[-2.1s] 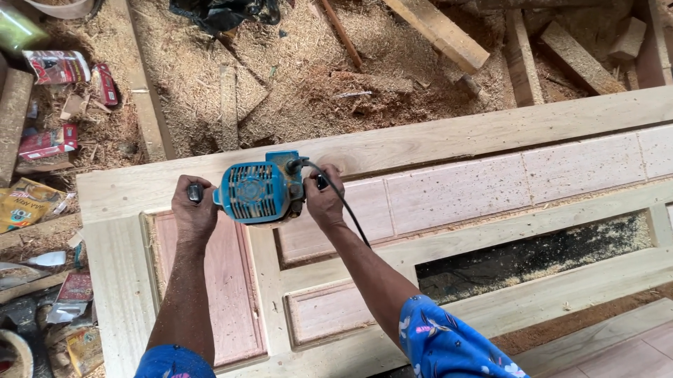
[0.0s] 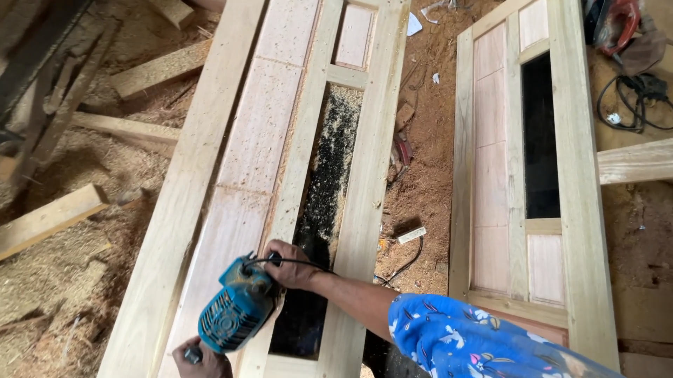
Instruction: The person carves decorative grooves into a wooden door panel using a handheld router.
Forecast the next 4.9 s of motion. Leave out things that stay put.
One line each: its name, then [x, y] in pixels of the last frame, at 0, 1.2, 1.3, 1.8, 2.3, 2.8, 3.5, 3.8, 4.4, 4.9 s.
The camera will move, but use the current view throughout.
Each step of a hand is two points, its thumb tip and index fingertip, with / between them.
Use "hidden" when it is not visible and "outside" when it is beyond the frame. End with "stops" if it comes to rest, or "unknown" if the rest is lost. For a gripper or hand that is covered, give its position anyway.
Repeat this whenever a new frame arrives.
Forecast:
blue corded wood router: [236, 312] [274, 196] [273, 206] [259, 274] [243, 336] outside outside outside outside outside
left hand: [202, 346]/[196, 345] [234, 220]/[229, 221] [232, 232]/[229, 232] [222, 304]/[218, 305] [200, 377]/outside outside outside outside outside outside
right hand: [264, 262]/[266, 258] [300, 165]/[297, 164] [298, 174]/[295, 173] [280, 229]/[280, 228] [262, 285]/[262, 284] [255, 331]/[254, 329] outside outside outside outside

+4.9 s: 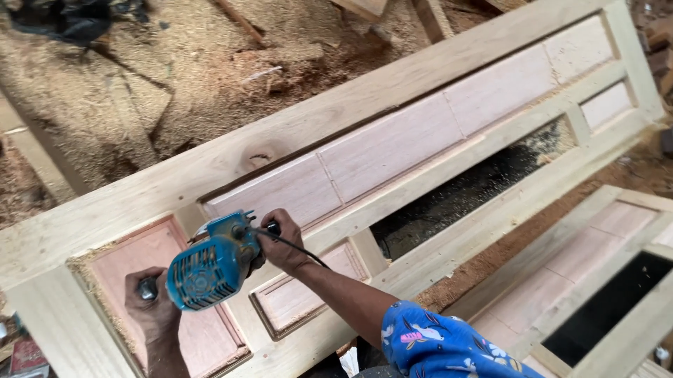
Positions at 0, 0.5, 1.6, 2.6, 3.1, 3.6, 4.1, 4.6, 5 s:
blue corded wood router: [211, 267] [196, 236] [186, 205] [213, 191] [253, 171] [292, 152] [322, 139] [364, 121] [386, 109]
left hand: [166, 274]/[159, 273] [148, 245]/[141, 250] [141, 236]/[135, 236] [188, 237]/[183, 237] [228, 213]/[223, 212] [261, 190]/[257, 190] [287, 175]/[284, 175] [326, 150]/[322, 150] [349, 134]/[345, 135]
right hand: [260, 229]/[265, 226] [244, 197]/[248, 195] [220, 163]/[222, 156] [231, 141]/[227, 134] [273, 124]/[270, 117] [312, 111]/[312, 103] [344, 100]/[344, 93] [383, 86]/[382, 80] [402, 78]/[401, 71]

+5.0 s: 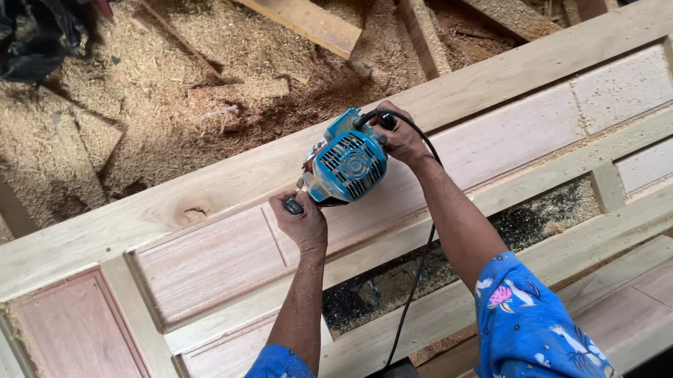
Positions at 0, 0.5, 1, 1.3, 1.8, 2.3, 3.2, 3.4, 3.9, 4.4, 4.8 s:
blue corded wood router: [346, 165] [368, 156] [393, 141] [416, 142] [438, 133] [458, 122] [500, 108] [509, 105] [535, 95] [557, 87] [573, 80]
left hand: [297, 192]/[292, 193] [324, 180]/[321, 185] [345, 175]/[338, 176] [366, 172]/[357, 176] [388, 163]/[381, 168] [410, 151]/[401, 157] [451, 133]/[441, 136] [461, 129]/[453, 132] [484, 120]/[477, 122] [507, 109]/[499, 113] [522, 100]/[513, 103]
right hand: [371, 128]/[370, 120] [403, 121]/[401, 117] [411, 105]/[409, 99] [425, 104]/[429, 93] [448, 97]/[446, 86] [470, 87]/[472, 83] [515, 73]/[516, 64] [523, 70]/[526, 60] [543, 63]/[546, 54] [570, 59]/[568, 52] [591, 55]/[588, 48]

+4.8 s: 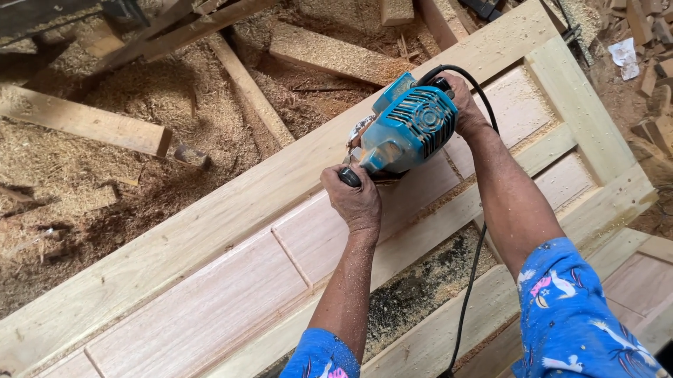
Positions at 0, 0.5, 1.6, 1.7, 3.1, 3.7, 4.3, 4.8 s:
blue corded wood router: [406, 129] [426, 116] [455, 92] [461, 90] [510, 55] [521, 40] [542, 25] [549, 20]
left hand: [352, 164]/[344, 168] [376, 149]/[368, 155] [404, 123]/[396, 124] [409, 119]/[401, 121] [456, 72]/[449, 76] [465, 53]/[461, 49] [478, 36]/[480, 30] [485, 29]/[487, 25]
right hand: [422, 97]/[420, 89] [448, 87]/[448, 75] [471, 64]/[475, 51] [475, 61]/[477, 47] [548, 35]/[546, 32] [569, 33]/[566, 27] [588, 25]/[592, 21] [595, 14]/[598, 18]

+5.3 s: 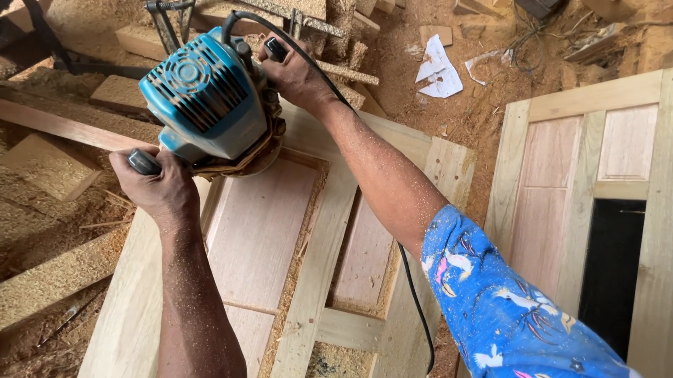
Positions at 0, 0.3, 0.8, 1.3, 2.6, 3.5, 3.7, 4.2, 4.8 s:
blue corded wood router: [207, 103] [225, 105] [267, 117] [305, 126] [332, 140] [319, 194] [317, 206] [299, 250] [284, 290]
left hand: [157, 154]/[151, 157] [174, 159]/[165, 159] [211, 163]/[203, 167] [244, 169]/[238, 173] [268, 162]/[259, 160] [255, 222]/[246, 220] [252, 238]/[243, 235] [241, 278]/[231, 278] [223, 321]/[215, 322]
right hand: [261, 58]/[263, 65] [275, 63]/[283, 70] [317, 80]/[322, 83] [349, 91]/[356, 96] [376, 106]/[383, 110] [363, 158]/[365, 157] [361, 171]/[362, 171] [349, 214]/[347, 210] [330, 254]/[331, 250]

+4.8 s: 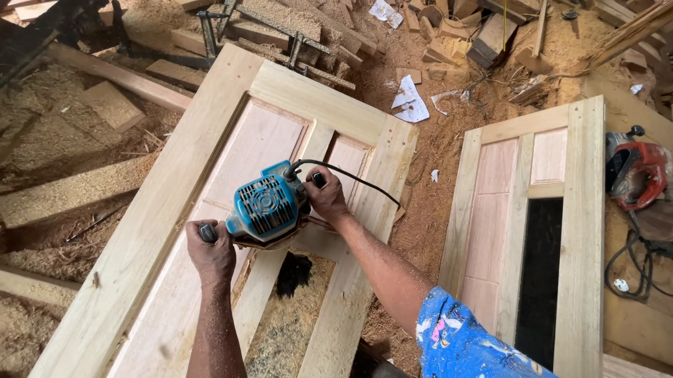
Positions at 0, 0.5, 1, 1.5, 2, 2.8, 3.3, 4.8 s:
blue corded wood router: [267, 207] [261, 230] [250, 255] [236, 290] [225, 323] outside outside outside
left hand: [218, 224]/[212, 224] [209, 250]/[203, 251] [199, 281]/[192, 282] [182, 320]/[173, 321] [166, 357]/[159, 358] outside outside outside
right hand: [304, 185]/[305, 181] [298, 203]/[298, 200] [288, 224]/[288, 220] [275, 252]/[276, 249] [261, 279]/[263, 277] [222, 356]/[225, 352] outside outside

